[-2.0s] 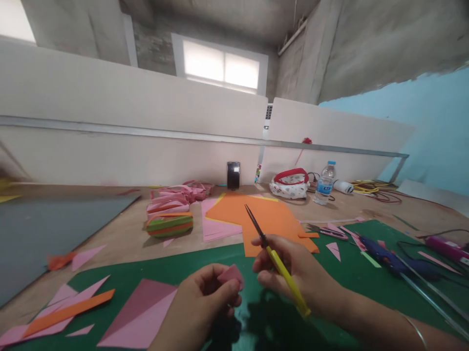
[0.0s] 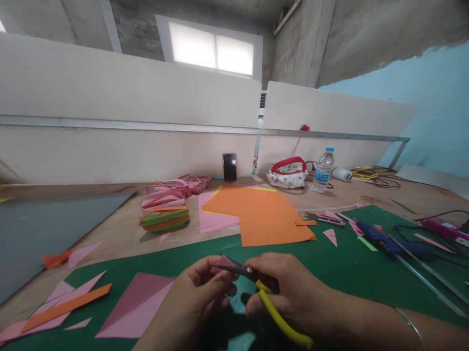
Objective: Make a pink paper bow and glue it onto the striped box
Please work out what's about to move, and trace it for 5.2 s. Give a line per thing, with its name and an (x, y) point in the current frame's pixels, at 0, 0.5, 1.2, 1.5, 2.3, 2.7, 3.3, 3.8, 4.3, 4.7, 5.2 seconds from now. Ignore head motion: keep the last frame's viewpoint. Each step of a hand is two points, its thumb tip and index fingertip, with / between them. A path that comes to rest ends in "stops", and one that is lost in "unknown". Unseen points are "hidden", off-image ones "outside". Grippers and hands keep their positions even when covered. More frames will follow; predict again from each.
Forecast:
scissors with yellow and red handles: (260, 283) (262, 280) (267, 277) (271, 276) (274, 279) (273, 285) (272, 285) (272, 289) (272, 289) (277, 263) (270, 267)
small folded pink paper: (224, 263) (225, 265) (226, 270) (228, 270) (229, 274) (229, 279) (231, 281) (232, 285) (232, 286) (235, 286) (247, 295)
left hand: (239, 272)/(232, 270) (239, 273)/(232, 268) (240, 270)/(232, 278) (243, 268)/(233, 280) (245, 277)/(235, 286) (246, 281)/(237, 289) (244, 284)/(240, 291) (246, 292)/(242, 298) (248, 293)/(243, 300) (250, 290)/(241, 298) (260, 293)/(253, 284)
right hand: (241, 319)/(252, 295) (243, 314)/(254, 293) (255, 312)/(262, 287) (260, 312)/(270, 288) (266, 305)/(271, 285) (264, 321)/(271, 291) (264, 314)/(273, 293) (264, 328)/(271, 296) (266, 326)/(276, 295) (260, 297)/(260, 274) (257, 298)/(248, 276)

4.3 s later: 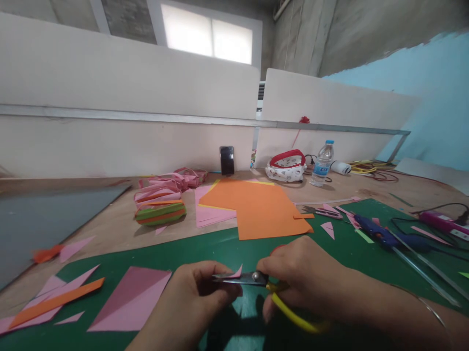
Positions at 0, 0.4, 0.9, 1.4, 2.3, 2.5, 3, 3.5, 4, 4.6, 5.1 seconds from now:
scissors with yellow and red handles: (268, 283) (273, 257) (265, 261) (270, 247) (301, 225) stops
small folded pink paper: (227, 280) (230, 279) (242, 288) (246, 277) (241, 273) (241, 272) (239, 270) (241, 273) (242, 269) (239, 281) (233, 280)
left hand: (243, 286)/(238, 293) (245, 283)/(236, 292) (256, 287)/(248, 277) (242, 265)/(245, 269) (243, 281)/(241, 259) (248, 285)/(245, 258) (249, 272)/(244, 261) (248, 273)/(243, 275) (247, 275)/(239, 253) (242, 265)/(238, 262) (252, 280)/(241, 284)
right hand: (261, 318)/(272, 287) (255, 291)/(256, 268) (253, 292)/(243, 269) (252, 278)/(248, 256) (256, 280)/(244, 270) (255, 276)/(246, 273) (252, 277)/(237, 260) (247, 285)/(247, 283) (246, 268)/(246, 273) (255, 273)/(236, 277) (260, 253)/(252, 249)

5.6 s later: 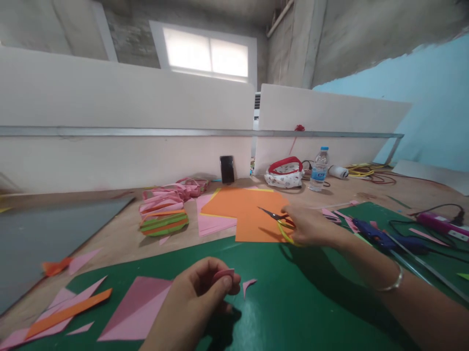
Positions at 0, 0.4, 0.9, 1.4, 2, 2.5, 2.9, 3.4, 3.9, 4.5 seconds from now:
scissors with yellow and red handles: (282, 222) (254, 281) (258, 276) (260, 276) (261, 279) (261, 279) (260, 280) (261, 276) (279, 223) (291, 228)
small folded pink paper: (224, 276) (222, 274) (222, 275) (223, 275) (224, 278) (225, 278) (226, 275) (224, 274) (228, 274) (241, 285)
left hand: (239, 273)/(231, 283) (232, 288)/(236, 275) (237, 283)/(238, 284) (235, 283)/(237, 280) (236, 284)/(238, 278) (236, 285)/(237, 276) (236, 280)/(237, 276) (241, 275)/(238, 281) (243, 270)/(237, 267) (250, 293)/(250, 272)
right hand: (287, 230)/(282, 218) (261, 294)/(239, 269) (258, 296)/(249, 268) (258, 297)/(250, 269) (254, 302)/(258, 275) (251, 301)/(257, 275) (251, 304)/(254, 275) (252, 305)/(255, 279) (275, 236)/(270, 234) (255, 286)/(247, 285)

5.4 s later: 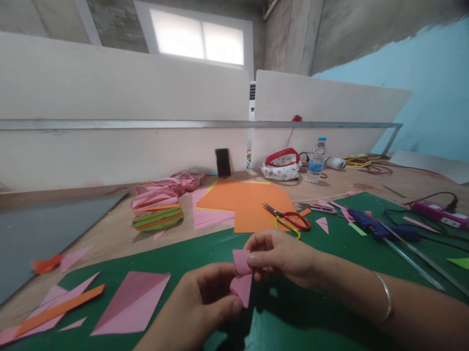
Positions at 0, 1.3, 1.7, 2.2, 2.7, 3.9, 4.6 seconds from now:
small folded pink paper: (242, 276) (235, 271) (233, 275) (232, 286) (229, 283) (232, 279) (234, 273)
left hand: (252, 303)/(252, 275) (240, 282)/(236, 266) (240, 270)/(245, 268) (239, 279)/(238, 284) (232, 302)/(236, 266) unknown
right hand: (245, 264)/(245, 260) (252, 277)/(239, 253) (254, 288)/(235, 263) (235, 294)/(233, 267) (253, 286)/(234, 291) (244, 277)/(244, 277) (247, 256)/(246, 256)

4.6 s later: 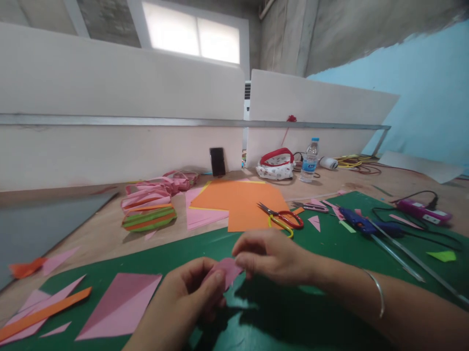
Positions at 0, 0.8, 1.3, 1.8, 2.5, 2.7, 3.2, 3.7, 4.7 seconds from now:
scissors with yellow and red handles: (279, 217) (260, 219) (254, 254) (253, 259) (253, 261) (253, 261) stops
small folded pink paper: (226, 272) (209, 258) (199, 256) (201, 255) (204, 257) (205, 257) (204, 257) (205, 258) (206, 262)
left hand: (233, 264)/(226, 287) (214, 251)/(212, 266) (209, 249)/(197, 269) (207, 250)/(200, 267) (211, 251)/(202, 269) (211, 253)/(204, 269) (211, 253)/(204, 270) (211, 253)/(207, 267) (215, 255)/(210, 270)
right hand: (240, 255)/(239, 255) (265, 241)/(248, 216) (252, 272)/(243, 263) (251, 282)/(247, 278) (252, 287)/(252, 279) (252, 288)/(250, 281) (251, 287)/(248, 280) (253, 287)/(247, 279) (252, 299)/(254, 286)

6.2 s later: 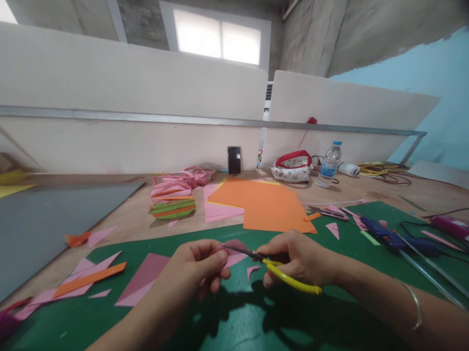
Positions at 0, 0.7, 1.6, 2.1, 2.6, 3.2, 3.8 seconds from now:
scissors with yellow and red handles: (267, 261) (262, 268) (262, 274) (262, 273) (262, 271) (272, 254) (273, 253)
small folded pink paper: (232, 253) (242, 267) (247, 275) (246, 274) (246, 273) (232, 250) (252, 291)
left hand: (236, 252)/(230, 263) (246, 265)/(238, 274) (249, 271)/(244, 281) (248, 273)/(242, 280) (245, 275)/(241, 281) (240, 249)/(231, 262) (260, 282)/(247, 299)
right hand: (261, 293)/(260, 281) (264, 282)/(243, 257) (261, 285)/(243, 272) (264, 281)/(246, 272) (263, 279)/(251, 272) (267, 266)/(251, 248) (258, 274)/(247, 251)

